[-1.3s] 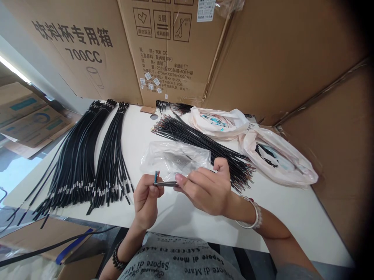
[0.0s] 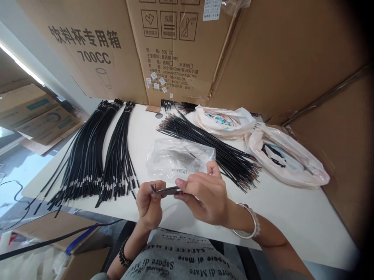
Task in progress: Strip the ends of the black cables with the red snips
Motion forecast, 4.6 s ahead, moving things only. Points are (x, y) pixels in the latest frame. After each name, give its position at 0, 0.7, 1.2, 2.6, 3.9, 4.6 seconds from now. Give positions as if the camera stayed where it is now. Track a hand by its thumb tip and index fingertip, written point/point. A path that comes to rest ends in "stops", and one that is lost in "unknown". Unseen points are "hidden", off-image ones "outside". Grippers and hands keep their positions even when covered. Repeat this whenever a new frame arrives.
red snips: (172, 191) (175, 192) (175, 187) (186, 158) (183, 172) (181, 173)
black cable with colored inner wires: (154, 192) (157, 188) (158, 186) (171, 161) (171, 171) (169, 173)
left hand: (157, 192)/(162, 193) (156, 189)/(162, 189) (158, 189)/(162, 186) (176, 161)/(173, 170) (170, 176)/(175, 180) (167, 179)/(172, 179)
right hand: (179, 191)/(178, 186) (182, 190)/(183, 186) (180, 184)/(181, 184) (178, 162)/(185, 163) (188, 169)/(187, 167) (183, 173)/(183, 171)

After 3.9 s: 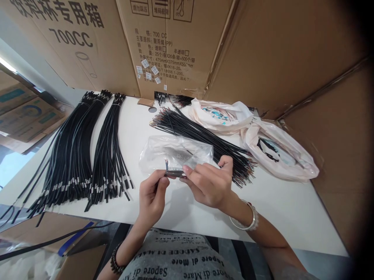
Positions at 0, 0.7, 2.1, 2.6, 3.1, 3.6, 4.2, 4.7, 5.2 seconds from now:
red snips: (180, 174) (178, 176) (174, 180) (186, 172) (180, 178) (184, 179) (193, 160) (197, 156) (183, 153)
black cable with colored inner wires: (166, 172) (164, 174) (160, 179) (162, 175) (163, 176) (161, 176) (161, 175) (176, 179) (177, 177)
left hand: (165, 177)/(171, 182) (162, 181)/(168, 181) (159, 182)/(162, 188) (161, 178)/(168, 180) (162, 177)/(169, 179) (161, 177)/(170, 178) (159, 176)/(165, 180) (169, 180)/(173, 184) (172, 180)/(178, 183)
right hand: (186, 171)/(184, 169) (180, 176)/(180, 173) (177, 179)/(176, 177) (181, 173)/(182, 170) (182, 178)/(183, 176) (187, 179)/(187, 176) (178, 167)/(188, 158) (182, 166)/(178, 168) (175, 165)/(179, 168)

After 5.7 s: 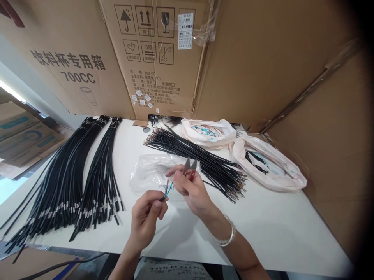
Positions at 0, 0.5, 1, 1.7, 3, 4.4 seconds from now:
red snips: (190, 171) (194, 178) (191, 171) (191, 188) (192, 174) (174, 188)
black cable with colored inner wires: (163, 198) (165, 197) (166, 199) (162, 195) (154, 186) (153, 187)
left hand: (157, 199)/(165, 200) (160, 198)/(167, 200) (161, 199)/(168, 202) (159, 198)/(162, 197) (149, 190)/(154, 192) (147, 190)/(150, 205)
right hand: (172, 171)/(163, 176) (171, 181)/(169, 183) (171, 179)/(172, 184) (171, 183)/(173, 184) (188, 175)/(190, 177) (178, 187)/(176, 183)

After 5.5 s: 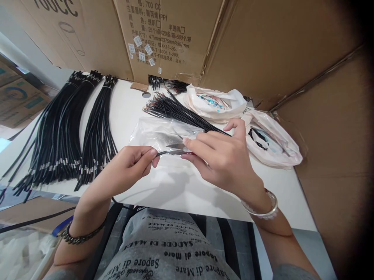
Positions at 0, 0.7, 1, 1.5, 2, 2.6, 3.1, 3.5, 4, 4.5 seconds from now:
red snips: (183, 147) (176, 146) (172, 142) (171, 137) (181, 137) (173, 141) (179, 136) (175, 145) (198, 161) (177, 163)
black cable with colored inner wires: (160, 153) (161, 141) (161, 138) (161, 137) (161, 143) (158, 147) (165, 147) (164, 154) (164, 147) (166, 148)
left hand: (159, 150)/(152, 169) (157, 142)/(159, 156) (158, 138)/(160, 150) (160, 138)/(162, 150) (162, 143)/(164, 153) (160, 146)/(164, 152) (165, 148)/(165, 154) (162, 154)/(161, 162) (158, 149)/(161, 163) (162, 150)/(163, 165)
right hand: (183, 149)/(187, 147) (180, 142)/(183, 148) (177, 138)/(178, 142) (175, 135)/(176, 140) (173, 139)/(175, 135) (169, 143)/(169, 145) (168, 140)/(177, 144) (167, 153)/(181, 156) (181, 152)/(185, 147) (176, 149)/(172, 146)

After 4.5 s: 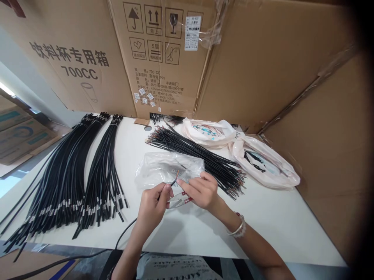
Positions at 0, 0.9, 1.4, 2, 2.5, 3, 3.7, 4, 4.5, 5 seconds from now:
red snips: (183, 198) (178, 191) (220, 131) (214, 141) (183, 206) (186, 177) (172, 203) stops
black cable with colored inner wires: (172, 184) (175, 192) (159, 175) (155, 192) (158, 206) (165, 203) (154, 200) stops
left hand: (169, 185)/(170, 201) (173, 190)/(175, 194) (157, 178)/(163, 186) (149, 192)/(160, 198) (155, 205)/(164, 208) (159, 209)/(168, 208) (155, 203)/(160, 203) stops
right hand: (182, 185)/(178, 181) (175, 203)/(181, 201) (212, 130)/(213, 133) (206, 138)/(205, 138) (154, 222)/(146, 200) (167, 191)/(168, 197) (173, 207)/(180, 199) (173, 202)/(179, 198) (175, 206)/(180, 199) (178, 205)/(182, 201)

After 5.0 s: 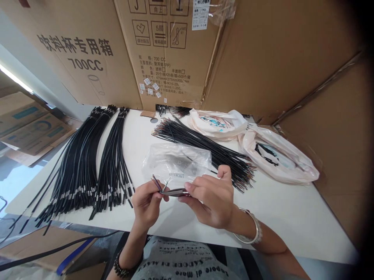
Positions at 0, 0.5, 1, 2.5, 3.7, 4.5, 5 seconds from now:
red snips: (178, 192) (178, 189) (180, 185) (182, 159) (181, 160) (185, 162) (188, 165)
black cable with colored inner wires: (161, 191) (161, 189) (160, 188) (167, 164) (168, 164) (160, 173) (164, 189)
left hand: (161, 191)/(165, 194) (161, 189)/(164, 193) (161, 189)/(164, 190) (169, 165)/(171, 171) (167, 166)/(170, 170) (160, 174)/(164, 175) (160, 185)/(165, 184)
right hand: (183, 195)/(187, 190) (181, 192)/(186, 188) (176, 186)/(188, 189) (175, 162)/(185, 164) (172, 164)/(184, 164) (186, 166)/(188, 163) (180, 170)/(186, 163)

